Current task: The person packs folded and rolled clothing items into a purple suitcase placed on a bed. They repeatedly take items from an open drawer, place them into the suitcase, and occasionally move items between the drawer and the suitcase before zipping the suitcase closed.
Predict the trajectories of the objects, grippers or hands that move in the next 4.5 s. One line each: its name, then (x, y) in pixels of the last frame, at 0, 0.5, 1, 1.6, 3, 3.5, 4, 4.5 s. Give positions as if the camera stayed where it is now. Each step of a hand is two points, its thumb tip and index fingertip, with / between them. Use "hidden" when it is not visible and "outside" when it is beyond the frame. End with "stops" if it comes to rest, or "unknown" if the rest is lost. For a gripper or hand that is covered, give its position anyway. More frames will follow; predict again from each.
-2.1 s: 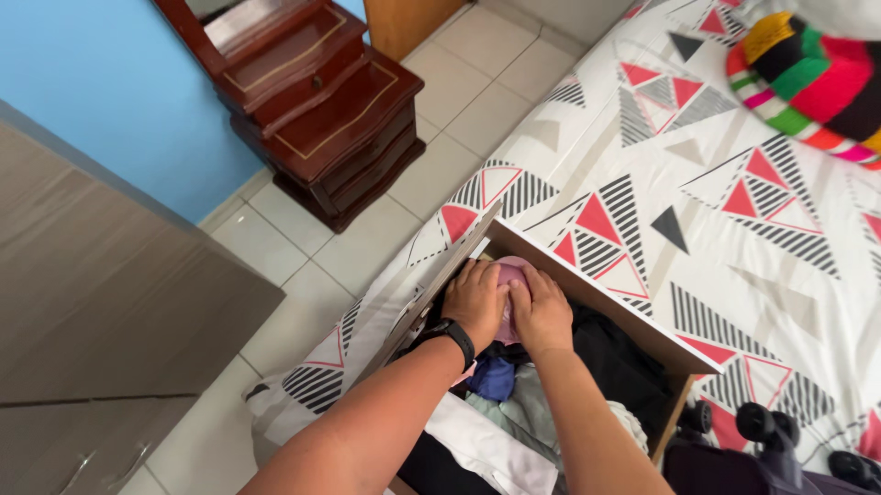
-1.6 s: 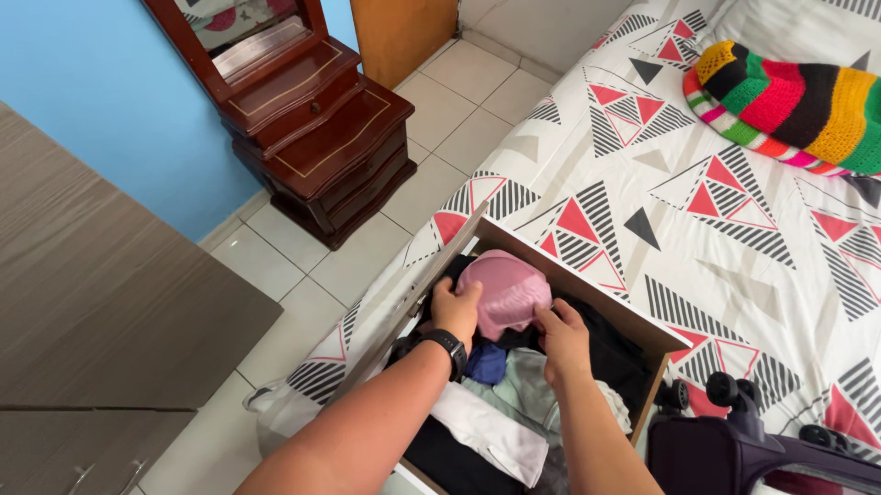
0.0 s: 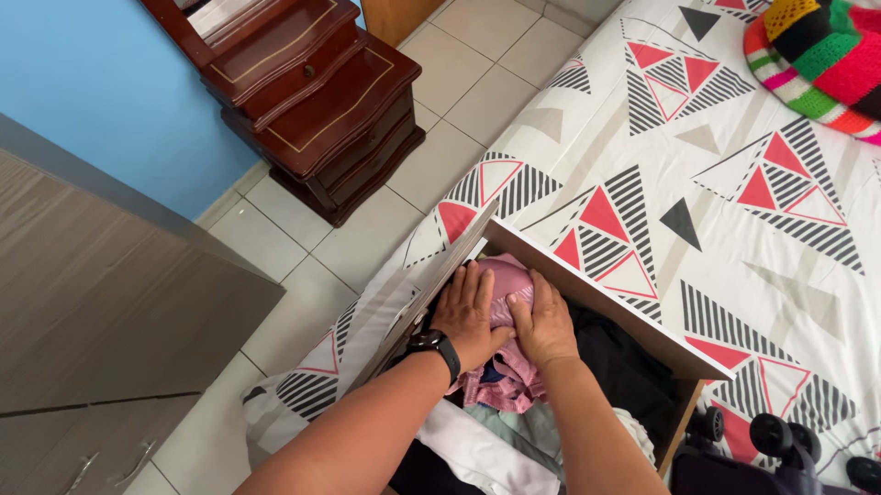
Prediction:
pink bra: (507, 302) (527, 327) (504, 342) stops
left hand: (509, 334)/(485, 268) (517, 356)/(494, 289) outside/(646, 457) outside outside outside outside outside
right hand: (512, 299)/(534, 270) (550, 353)/(575, 327) (653, 485)/(666, 446) outside outside outside outside outside

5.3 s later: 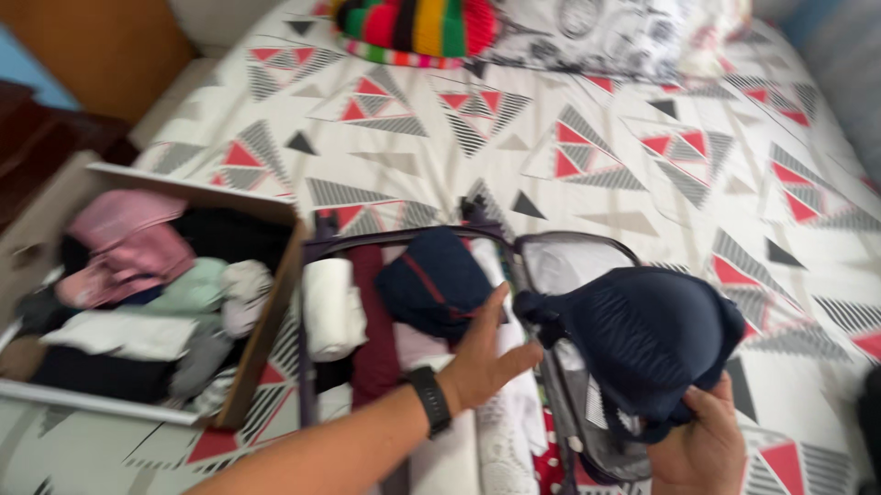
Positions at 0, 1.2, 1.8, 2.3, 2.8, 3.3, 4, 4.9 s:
navy blue bra: (644, 341) (177, 282) (140, 245) (111, 190) (136, 210) (108, 194) (121, 201) (110, 211)
left hand: (538, 346)/(509, 283) (127, 280)/(177, 271) (101, 219)/(131, 222) (128, 213)/(100, 187) (177, 242)/(116, 223) (163, 236)/(119, 216) (156, 242)/(111, 212) (313, 348)/(282, 277)
right hand: (686, 392)/(694, 351) (267, 286)/(269, 275) (231, 251)/(235, 250) (193, 190)/(215, 193) (140, 202)/(165, 187) (130, 214)/(128, 184) (159, 232)/(160, 191) (344, 312)/(355, 290)

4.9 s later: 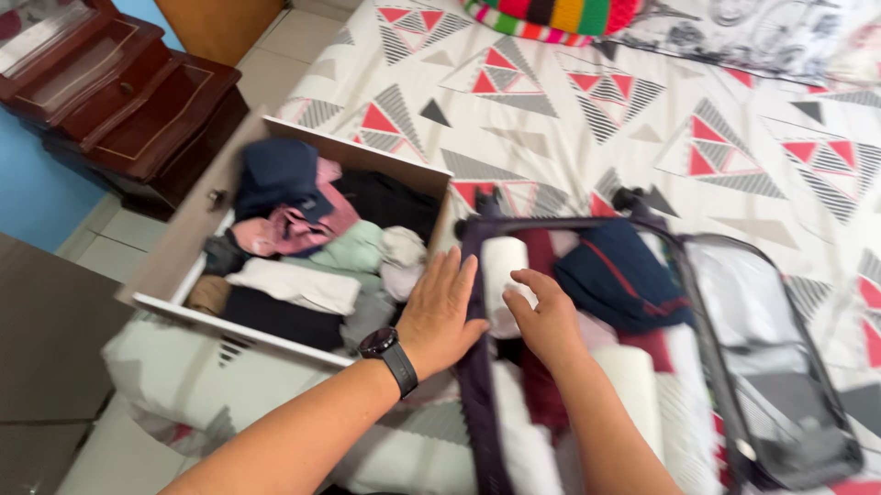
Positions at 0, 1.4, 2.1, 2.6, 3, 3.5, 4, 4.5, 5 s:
purple suitcase: (647, 357) (617, 366) (604, 368) (589, 368) stops
left hand: (483, 326)/(469, 256) (666, 381)/(659, 344) (658, 385)/(645, 345) (660, 384)/(647, 344) (663, 387)/(649, 348) (668, 387)/(657, 341) (660, 371)/(648, 295) (660, 372)/(647, 299) (664, 374)/(657, 316)
right hand: (510, 296)/(517, 275) (638, 357)/(639, 358) (731, 362)/(732, 362) (735, 360)/(745, 368) (663, 335)/(675, 303) (651, 335)/(661, 307) (684, 309)/(682, 290) (668, 314)/(677, 288) (675, 353)/(679, 326)

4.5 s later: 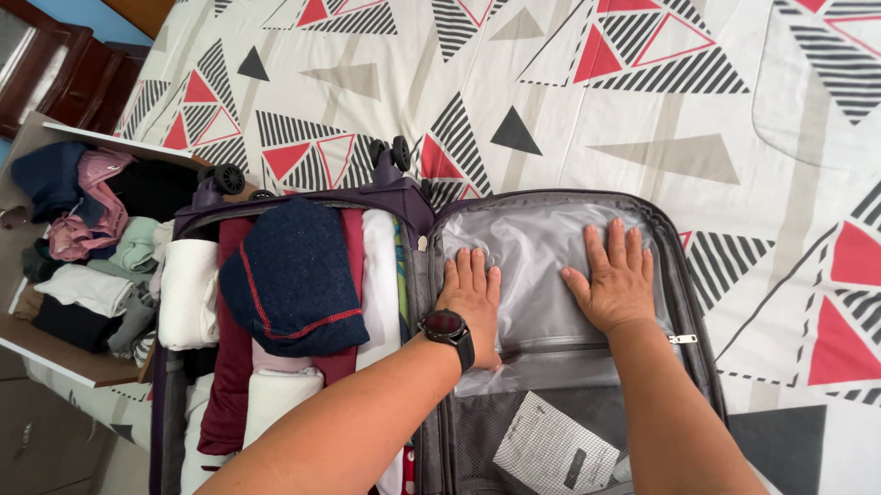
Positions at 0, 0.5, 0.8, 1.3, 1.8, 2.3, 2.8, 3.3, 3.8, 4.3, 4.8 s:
purple suitcase: (427, 346) (427, 346) (427, 346) (433, 353) (430, 350) (240, 424) (221, 422) (244, 387) (254, 376) (294, 341) (294, 341)
black garment: hidden hidden hidden hidden hidden hidden hidden (223, 347) (212, 420) (196, 476) outside
left hand: (493, 364)/(491, 264) (495, 368)/(507, 285) (494, 354)/(499, 303) (496, 468)/(495, 412) (457, 459)/(467, 423) (146, 329)/(215, 318) (204, 429)/(186, 404) (152, 365)/(154, 336) (178, 387)/(186, 354) (224, 434)/(241, 396) (78, 421)/(107, 430)
right hand: (563, 270)/(589, 227) (560, 325)/(576, 286) (576, 372)/(589, 336) unknown

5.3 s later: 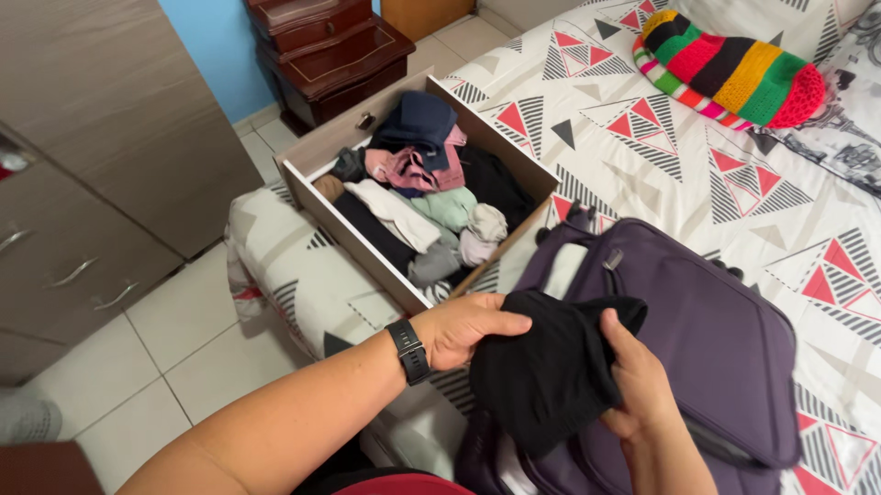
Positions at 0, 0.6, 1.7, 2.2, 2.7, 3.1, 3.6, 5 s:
black garment: (551, 364) (469, 275) (445, 280) (604, 278) (680, 378) (658, 368) (687, 343) (653, 329)
left hand: (522, 317)/(544, 316) (454, 277)/(465, 259) (416, 233)/(443, 242) (506, 257)/(534, 241) (561, 376)/(597, 339) (556, 367)/(578, 364) (602, 273)/(589, 240) (664, 409)/(666, 338)
right hand: (613, 315)/(576, 318) (511, 262)/(496, 265) (464, 316)/(482, 262) (714, 339)/(730, 269) (770, 479)/(799, 459) (672, 466)/(681, 434) (786, 375)/(792, 356) (731, 382)/(767, 379)

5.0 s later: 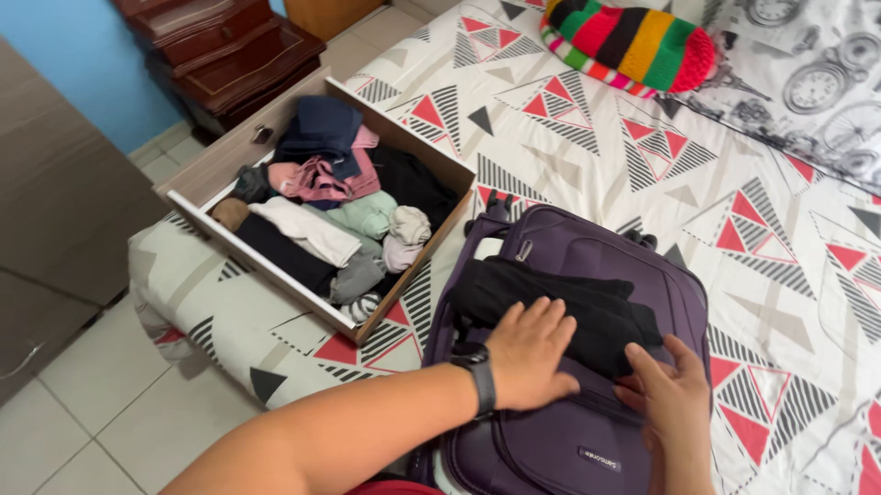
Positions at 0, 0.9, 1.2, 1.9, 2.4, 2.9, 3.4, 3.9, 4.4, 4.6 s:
black garment: (557, 309) (484, 275) (472, 312) (378, 276) (326, 200) (351, 188) (316, 162) (331, 209) (337, 186) (337, 186)
left hand: (574, 386)/(570, 316) (509, 299)/(493, 298) (497, 276)/(502, 282) (377, 256)/(366, 251) (342, 219)/(332, 189) (344, 216)/(349, 227) (336, 232)/(350, 189) (342, 249)/(356, 209) (334, 247)/(346, 199) (341, 255)/(354, 202)
right hand: (633, 349)/(667, 339) (531, 298)/(535, 253) (498, 318)/(508, 265) (408, 284)/(406, 271) (345, 236)/(359, 215) (384, 205)/(399, 176) (338, 238)/(351, 205) (342, 234)/(357, 210) (371, 240)/(393, 209) (448, 263)/(469, 248)

